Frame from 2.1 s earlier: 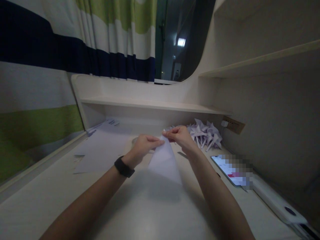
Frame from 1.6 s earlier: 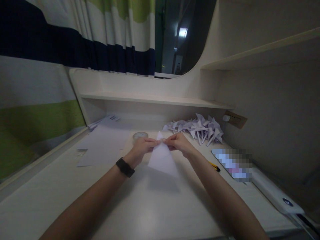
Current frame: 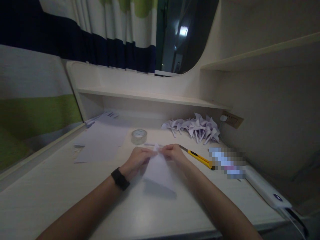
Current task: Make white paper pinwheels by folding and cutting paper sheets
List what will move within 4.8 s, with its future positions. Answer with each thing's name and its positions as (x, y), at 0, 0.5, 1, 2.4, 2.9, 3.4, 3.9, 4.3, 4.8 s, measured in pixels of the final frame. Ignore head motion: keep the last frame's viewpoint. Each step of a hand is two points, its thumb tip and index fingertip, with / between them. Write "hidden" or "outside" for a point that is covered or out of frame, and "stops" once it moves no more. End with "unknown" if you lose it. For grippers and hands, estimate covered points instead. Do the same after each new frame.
folded white paper triangle: (159, 170) (156, 167) (154, 165) (150, 162) (148, 163) (145, 163) (143, 163) (140, 161) (141, 160)
left hand: (159, 154)/(157, 158) (157, 152)/(155, 156) (154, 149)/(151, 152) (149, 146)/(147, 148) (151, 144)/(150, 149) (149, 144)/(146, 149) (148, 144)/(143, 148) (146, 143)/(141, 147) (145, 143)/(141, 148)
right hand: (159, 149)/(161, 153) (156, 153)/(160, 159) (155, 156)/(159, 160) (154, 156)/(157, 159) (153, 157)/(156, 161) (151, 159)/(155, 164) (150, 163)/(156, 168) (148, 166)/(155, 171) (150, 167)/(156, 171)

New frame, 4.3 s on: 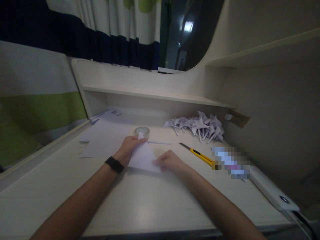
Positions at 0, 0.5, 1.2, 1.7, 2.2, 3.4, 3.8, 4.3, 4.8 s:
folded white paper triangle: (143, 157) (143, 157) (142, 157) (141, 157) (141, 157) (158, 180) (158, 184) (154, 184) (150, 183)
left hand: (149, 140)/(144, 144) (148, 140)/(144, 145) (147, 140)/(142, 144) (146, 140)/(141, 144) (145, 139)/(141, 143) (158, 166)/(153, 171) (158, 171)/(155, 175) (155, 171)/(155, 173) (155, 169)/(154, 173)
right hand: (151, 163)/(157, 168) (152, 164)/(159, 168) (154, 169)/(161, 170) (155, 170)/(160, 171) (157, 172)/(161, 173) (160, 173)/(165, 174) (162, 171)/(162, 173) (164, 171)/(163, 173) (166, 172)/(164, 172)

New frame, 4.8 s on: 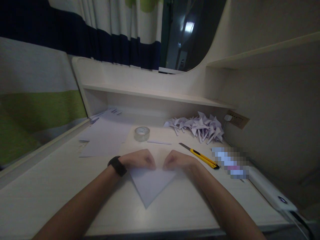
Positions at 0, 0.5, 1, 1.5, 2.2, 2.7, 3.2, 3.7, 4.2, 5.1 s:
folded white paper triangle: (150, 183) (145, 177) (155, 175) (162, 181) (174, 176) (166, 181) (159, 178) (156, 158) (162, 154) (163, 159)
left hand: (156, 169)/(155, 172) (150, 164)/(147, 167) (155, 163)/(150, 167) (160, 167)/(152, 172) (149, 164)/(148, 169) (161, 163)/(155, 168) (155, 164)/(152, 168) (151, 150)/(146, 156) (153, 150)/(151, 155) (161, 154)/(156, 160)
right hand: (166, 171)/(164, 172) (178, 166)/(176, 168) (163, 166)/(165, 167) (159, 170)/(160, 172) (175, 166)/(174, 166) (165, 168)/(165, 169) (170, 167)/(169, 168) (179, 147)/(178, 150) (169, 142)/(169, 146) (178, 141)/(176, 142)

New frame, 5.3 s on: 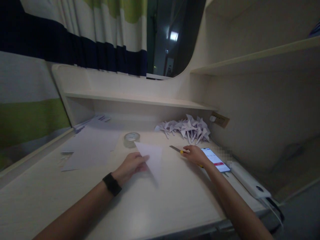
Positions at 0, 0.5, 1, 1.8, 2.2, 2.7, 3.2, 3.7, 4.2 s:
folded white paper triangle: (151, 158) (148, 172) (154, 173) (155, 174) (155, 174) (155, 175) (155, 178) stops
yellow utility knife: (189, 155) (182, 158) (176, 166) (175, 167) (174, 166) (171, 174) (173, 176) stops
left hand: (151, 157)/(149, 158) (145, 179)/(137, 193) (153, 169)/(157, 160) (152, 164)/(152, 163) (153, 163)/(152, 163) (153, 168)/(156, 162) (156, 179)/(161, 168) (157, 181)/(161, 173) (157, 183)/(160, 173)
right hand: (183, 152)/(184, 149) (181, 159)/(179, 159) (176, 169)/(174, 168) (176, 170)/(172, 167) (177, 169)/(172, 167) (170, 175)/(169, 175) (174, 177)/(171, 178) (176, 179)/(174, 180) (175, 180)/(171, 179)

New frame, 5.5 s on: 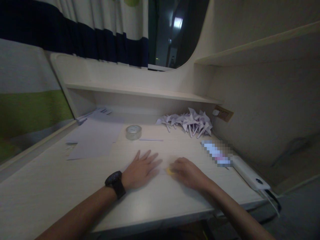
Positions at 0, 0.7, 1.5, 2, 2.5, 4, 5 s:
folded white paper triangle: (158, 170) (158, 170) (158, 170) (158, 170) (153, 167) (141, 166) (136, 170)
yellow utility knife: (174, 172) (175, 172) (173, 171) (175, 174) (182, 176) (183, 174) (183, 174)
left hand: (158, 172)/(163, 161) (148, 169)/(153, 158) unknown
right hand: (174, 175)/(170, 171) (170, 173)/(167, 173) (169, 173)/(166, 173) (171, 178)/(168, 177) (178, 182)/(175, 179) (178, 179)/(175, 176) (179, 179)/(176, 175)

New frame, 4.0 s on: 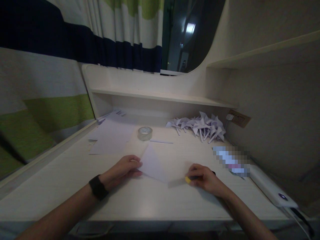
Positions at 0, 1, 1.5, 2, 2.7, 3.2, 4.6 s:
folded white paper triangle: (152, 166) (147, 169) (151, 168) (155, 176) (156, 174) (157, 173) (162, 177)
yellow utility knife: (193, 178) (193, 178) (194, 176) (188, 169) (183, 169) (185, 173) (190, 179)
left hand: (144, 164)/(141, 164) (143, 161)/(146, 161) (153, 160)/(154, 154) (155, 170)/(154, 164) (156, 169)/(154, 163) (160, 162)/(161, 153) (166, 177)/(171, 166)
right hand: (188, 182)/(185, 179) (188, 183)/(186, 179) (190, 179)/(186, 175) (184, 172)/(180, 170) (179, 171)/(176, 168) (182, 176)/(178, 175) (185, 181)/(182, 180)

